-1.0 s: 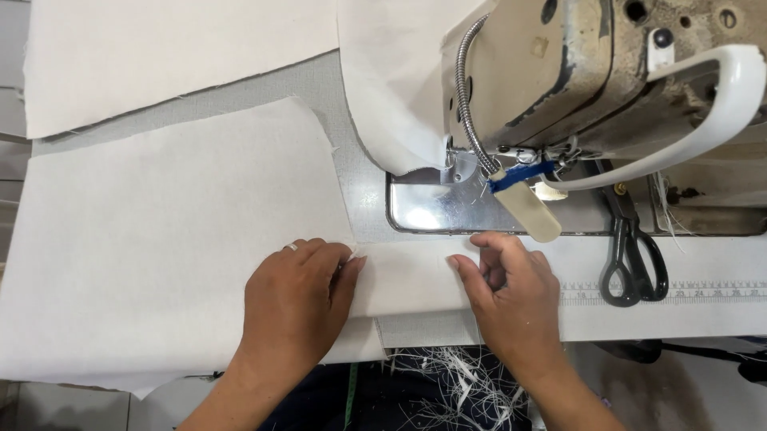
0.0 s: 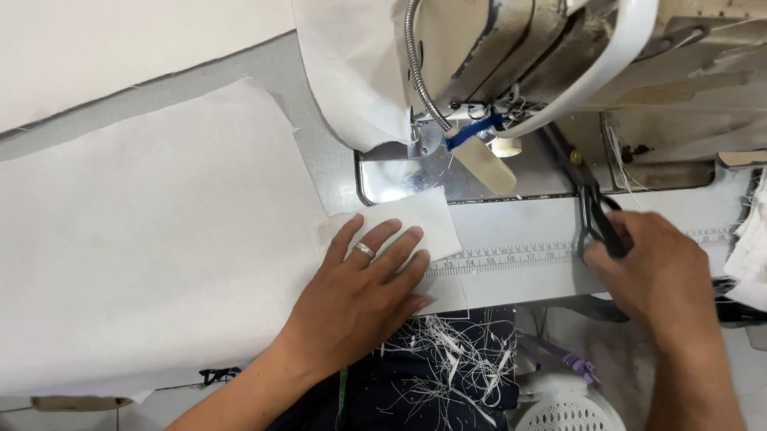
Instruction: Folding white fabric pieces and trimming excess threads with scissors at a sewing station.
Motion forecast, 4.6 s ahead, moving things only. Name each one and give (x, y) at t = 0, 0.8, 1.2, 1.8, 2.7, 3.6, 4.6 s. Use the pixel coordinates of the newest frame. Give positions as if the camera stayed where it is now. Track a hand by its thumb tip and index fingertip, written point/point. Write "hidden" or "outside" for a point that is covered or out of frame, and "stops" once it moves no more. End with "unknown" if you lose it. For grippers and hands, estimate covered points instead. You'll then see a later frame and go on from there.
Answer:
black scissors: (584, 186) (478, 352) (465, 351) (487, 367) (569, 281) (600, 213) (600, 213)
small white fabric piece: (393, 236) (394, 230) (392, 228) (388, 236) (389, 253) (228, 263) (263, 269)
large white fabric panel: (162, 245) (162, 245) (162, 245) (162, 245) (162, 245) (162, 245) (111, 260)
left hand: (427, 300)/(422, 260) (430, 294)/(431, 252) (432, 293)/(433, 252) (421, 304)/(427, 260) (378, 289)/(349, 248) (133, 226)/(122, 231) (191, 241)/(178, 248)
right hand: (590, 255)/(607, 228) (485, 429)/(478, 426) (481, 425)/outside outside (554, 325)/(569, 324) (289, 278)/(287, 232) (343, 326)/(328, 290)

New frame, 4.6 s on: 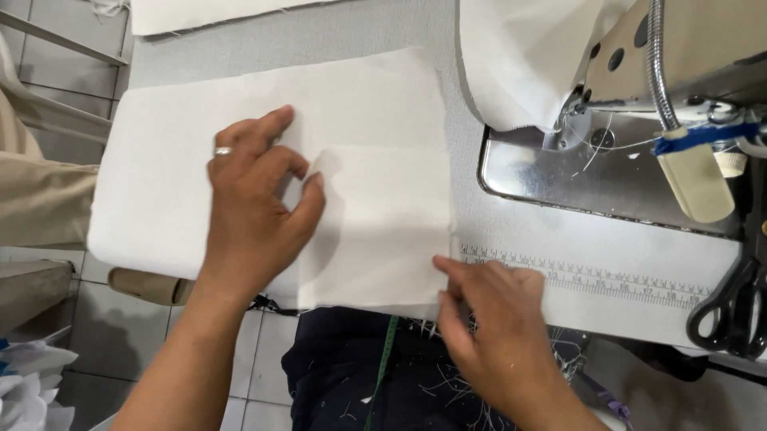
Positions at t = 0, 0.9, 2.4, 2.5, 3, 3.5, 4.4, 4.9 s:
small white fabric piece: (374, 227) (392, 242) (515, 255) (515, 250) (514, 226) (510, 193) (499, 182) (491, 171)
large white fabric panel: (270, 186) (277, 173) (357, 210) (358, 203) (376, 177) (386, 155) (379, 171) (369, 164)
white fabric piece with curved edge: (521, 62) (521, 62) (521, 62) (533, 53) (534, 39) (540, 33) stops
left hand: (314, 183)/(301, 187) (331, 199)/(315, 206) (559, 237)/(548, 188) (560, 230)/(549, 179) (559, 211)/(544, 150) (546, 188)/(557, 118) (546, 244)/(542, 219) (515, 297)/(538, 250)
right hand: (436, 307)/(430, 266) (463, 310)/(453, 275) (575, 280)/(579, 280) (578, 272)/(580, 273) (583, 246)/(586, 253) (586, 239)/(596, 227) (576, 302)/(587, 282) (524, 307)/(541, 278)

